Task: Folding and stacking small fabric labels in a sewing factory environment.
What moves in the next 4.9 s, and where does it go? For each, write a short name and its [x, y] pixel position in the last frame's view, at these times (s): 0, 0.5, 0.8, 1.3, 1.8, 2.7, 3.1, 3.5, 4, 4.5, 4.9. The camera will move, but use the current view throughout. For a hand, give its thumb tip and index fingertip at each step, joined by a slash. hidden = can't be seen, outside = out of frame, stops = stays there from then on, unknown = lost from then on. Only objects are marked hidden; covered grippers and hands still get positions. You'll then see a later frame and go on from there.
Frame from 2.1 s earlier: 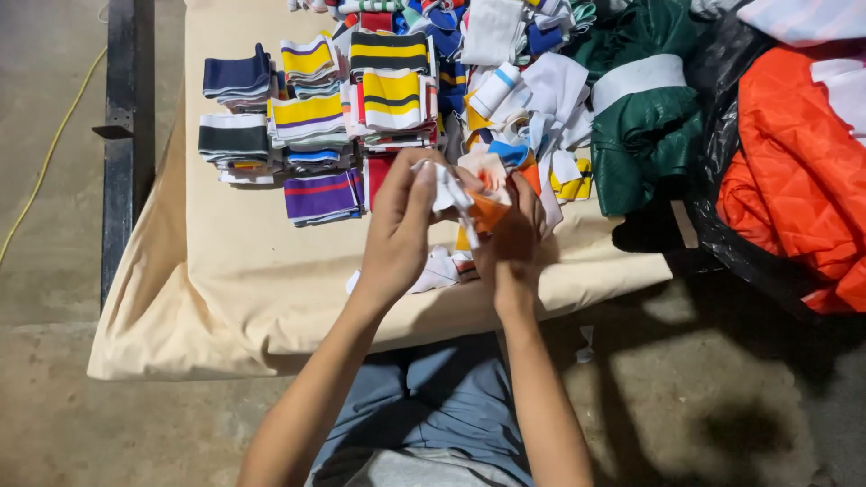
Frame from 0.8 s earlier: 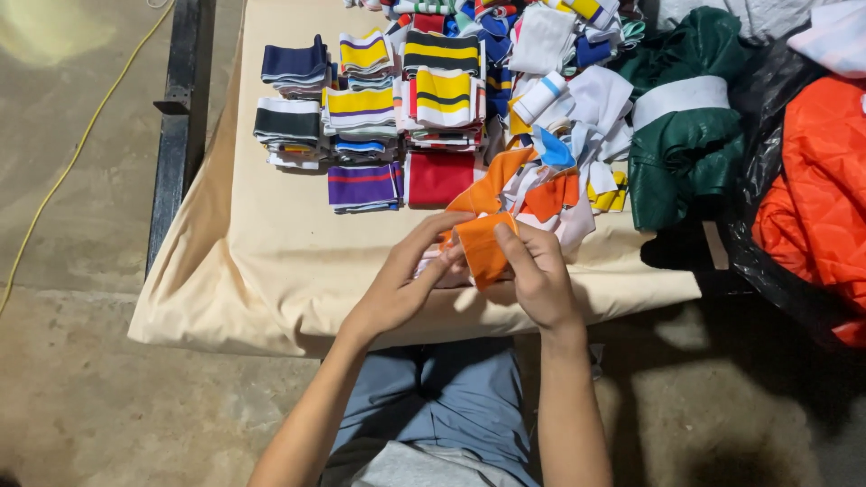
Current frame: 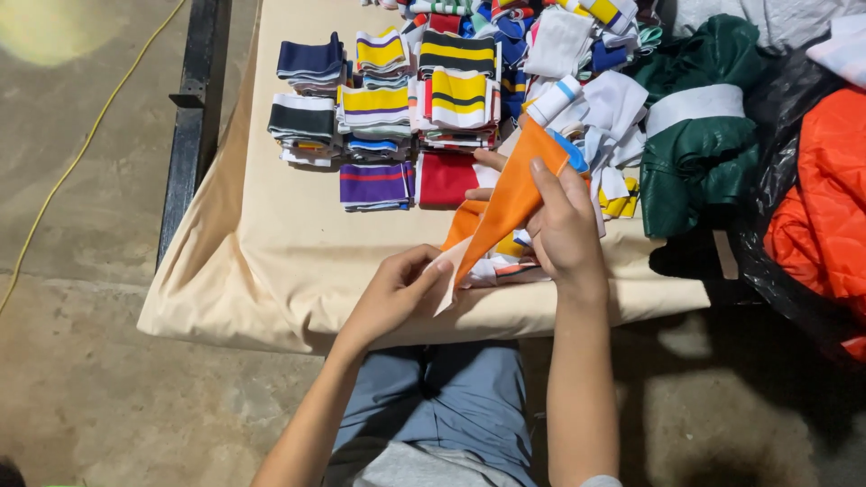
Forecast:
orange and pale pink fabric strip: [511, 196] [551, 189] [497, 213] [442, 232] [498, 183] [454, 211] [447, 215] [463, 213] [480, 222] [469, 224] [458, 238]
small white fabric scrap: [423, 256] [412, 252] [396, 276] stops
left hand: [449, 261]/[459, 273] [428, 259]/[412, 250] [495, 294]/[497, 309] [377, 192]/[423, 167] [489, 293]/[486, 263] [459, 240]/[477, 260] [437, 190]/[458, 162] [454, 204]/[463, 193] [456, 267]/[468, 269] [444, 259]/[461, 262] [418, 224]/[469, 262]
right hand: [531, 159]/[511, 146] [583, 159]/[551, 119] [524, 175]/[499, 132] [464, 266]/[445, 266] [498, 165]/[512, 131] [494, 162]/[469, 153] [464, 233]/[453, 239] [468, 204]/[466, 205] [491, 181]/[491, 179] [518, 184]/[507, 191] [461, 217]/[444, 195]

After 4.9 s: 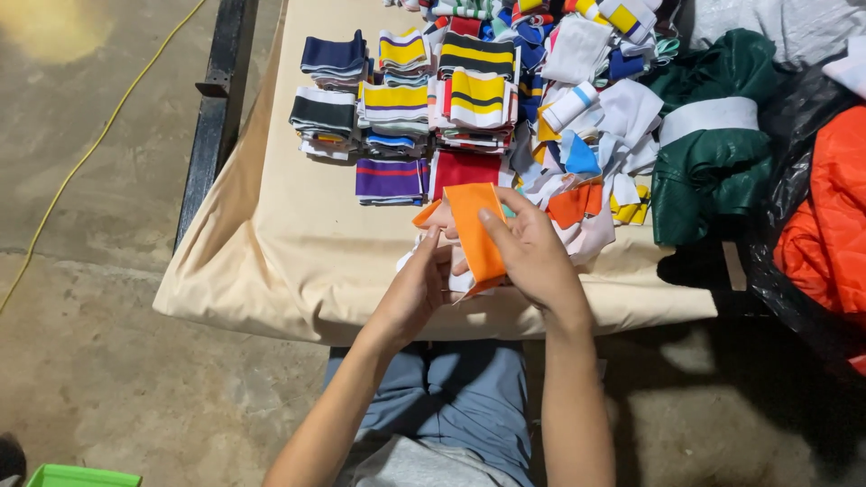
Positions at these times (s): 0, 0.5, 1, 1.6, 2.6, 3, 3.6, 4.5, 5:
orange and pale pink fabric strip: [475, 233] [475, 226] [477, 219] [454, 225] [451, 228] [482, 245] [474, 223] [466, 226] [461, 246]
left hand: [437, 217]/[484, 257] [474, 261]/[482, 266] [459, 271]/[474, 271] [455, 256]/[465, 235] [450, 251]/[456, 222] [440, 288]/[467, 274] [354, 255]/[378, 241] [300, 248]/[298, 228] [387, 256]/[400, 218]
right hand: [480, 212]/[464, 190] [469, 218]/[476, 178] [495, 211]/[497, 168] [460, 269]/[453, 256] [511, 214]/[483, 248] [523, 200]/[505, 192] [590, 181]/[576, 172] [608, 203]/[612, 186] [515, 206]/[531, 188]

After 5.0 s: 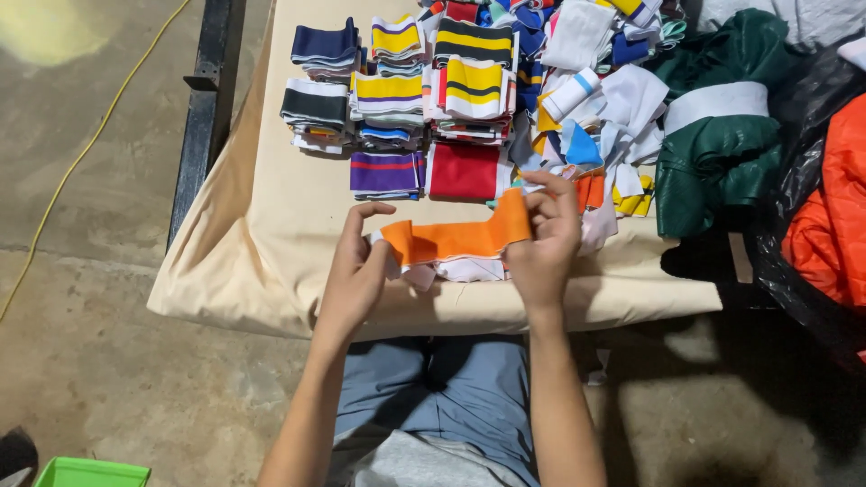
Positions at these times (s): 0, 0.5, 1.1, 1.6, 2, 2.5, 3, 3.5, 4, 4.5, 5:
orange and pale pink fabric strip: [456, 239] [426, 247] [428, 244] [409, 236] [421, 238] [448, 228] [414, 252] [417, 253] [424, 250] [386, 179] [384, 176]
left hand: [380, 251]/[393, 211] [405, 252]/[419, 200] [401, 236]/[410, 211] [369, 234]/[390, 199] [374, 228]/[411, 195] [366, 240]/[404, 226] [389, 236]/[407, 208] [389, 237]/[399, 202] [401, 243]/[405, 236] [362, 170]/[351, 153] [382, 201]/[369, 160]
right hand: [512, 198]/[527, 179] [430, 236]/[425, 217] [418, 241]/[405, 232] [414, 256]/[411, 226] [457, 226]/[397, 246] [515, 189]/[502, 179] [404, 253]/[394, 228] [472, 231]/[416, 256] [441, 240]/[448, 229] [403, 177]/[416, 157] [400, 202]/[393, 172]

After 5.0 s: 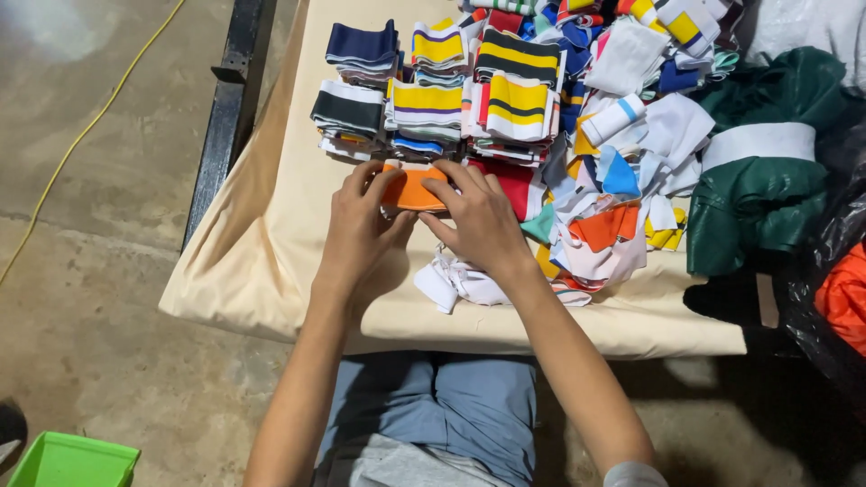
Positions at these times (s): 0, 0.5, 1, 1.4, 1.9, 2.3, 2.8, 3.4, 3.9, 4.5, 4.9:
orange and pale pink fabric strip: [414, 188] [415, 192] [415, 195] [415, 197] [414, 196] [414, 201] [417, 197] [417, 195] [423, 204] [424, 200] [413, 192]
left hand: [409, 213]/[401, 171] [406, 217]/[405, 179] [407, 217]/[411, 183] [406, 217]/[408, 184] [407, 219]/[409, 188] [408, 220]/[410, 187] [407, 216]/[411, 185] [419, 218]/[413, 188] [424, 229]/[417, 183] [455, 241]/[456, 209] [453, 223]/[458, 205]
right hand: [427, 215]/[424, 185] [428, 212]/[428, 189] [429, 220]/[430, 193] [427, 220]/[430, 192] [428, 221]/[429, 193] [428, 221]/[432, 193] [427, 219]/[431, 191] [428, 219]/[430, 192] [426, 227]/[442, 199] [585, 172]/[578, 201] [565, 176]/[558, 199]

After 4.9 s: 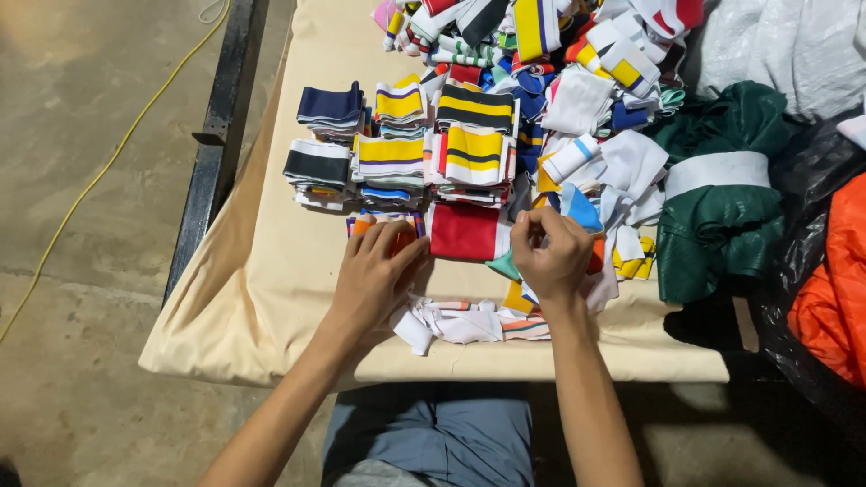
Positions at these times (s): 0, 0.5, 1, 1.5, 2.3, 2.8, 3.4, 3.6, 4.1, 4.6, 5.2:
wide white fabric scrap: hidden hidden hidden hidden hidden hidden hidden hidden [607, 217] [540, 202] [535, 224]
red-orange, pink and white fabric strip: [595, 257] [595, 257] [595, 257] [595, 257] [586, 263] [581, 266] [565, 222] [567, 242] [568, 250] stops
yellow and white fabric strip: [547, 180] [547, 180] [547, 180] [548, 192] [550, 217] [579, 212] [531, 269] stops
left hand: [423, 261]/[428, 243] [428, 281]/[437, 265] [565, 245]/[559, 225] [546, 245]/[546, 241] [537, 242]/[538, 230] [547, 304]/[570, 247] [555, 277]/[574, 219] [534, 263]/[555, 242] [568, 286]/[575, 237] [523, 230]/[528, 251] [533, 240]/[544, 237]
right hand: [524, 212]/[521, 234] [535, 219]/[547, 206] [565, 198]/[568, 195] [558, 197]/[551, 182] [571, 200]/[553, 205] [590, 255]/[631, 240] [586, 239]/[584, 216] [613, 246]/[625, 232] [626, 204]/[627, 194] [541, 258]/[532, 255] [547, 241]/[542, 240]

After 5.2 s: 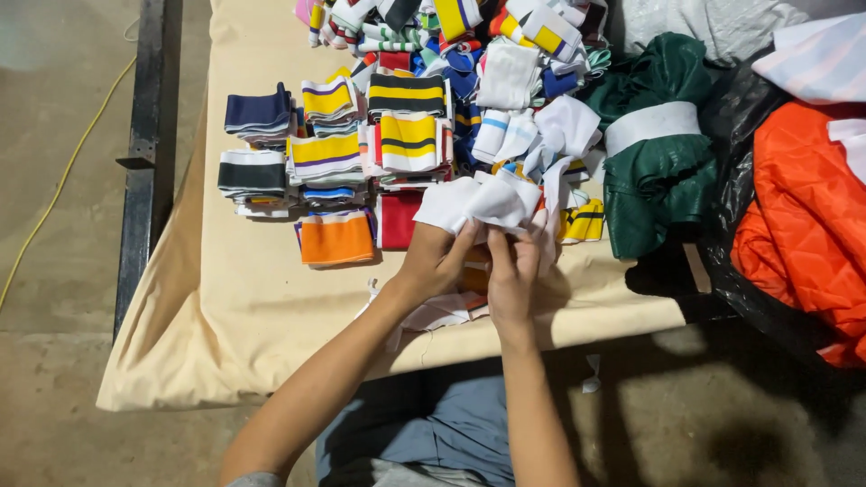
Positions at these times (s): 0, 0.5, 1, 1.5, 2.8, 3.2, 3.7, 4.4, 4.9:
wide white fabric scrap: [476, 203] [499, 217] [488, 213] [509, 209] [382, 318] [342, 314] [373, 322] [334, 313] [350, 314]
red-orange, pink and white fabric strip: [526, 220] [526, 220] [526, 220] [526, 220] [526, 220] [526, 220] [526, 220] [526, 220] [572, 205]
yellow and white fabric strip: [460, 250] [460, 250] [460, 250] [460, 250] [460, 250] [460, 250] [460, 250] [457, 237] [502, 201]
left hand: [474, 219]/[486, 215] [475, 236]/[506, 206] [456, 200]/[471, 184] [494, 220]/[496, 212] [357, 333]/[359, 312] [323, 330]/[315, 287] [343, 325]/[345, 309] [427, 323]/[423, 306] [525, 279]/[519, 235]
right hand: [492, 219]/[488, 218] [506, 217]/[505, 208] [522, 219]/[522, 207] [509, 219]/[521, 209] [371, 321]/[370, 311] [333, 326]/[322, 302] [381, 319]/[368, 304] [464, 267]/[466, 242] [538, 245]/[527, 213]

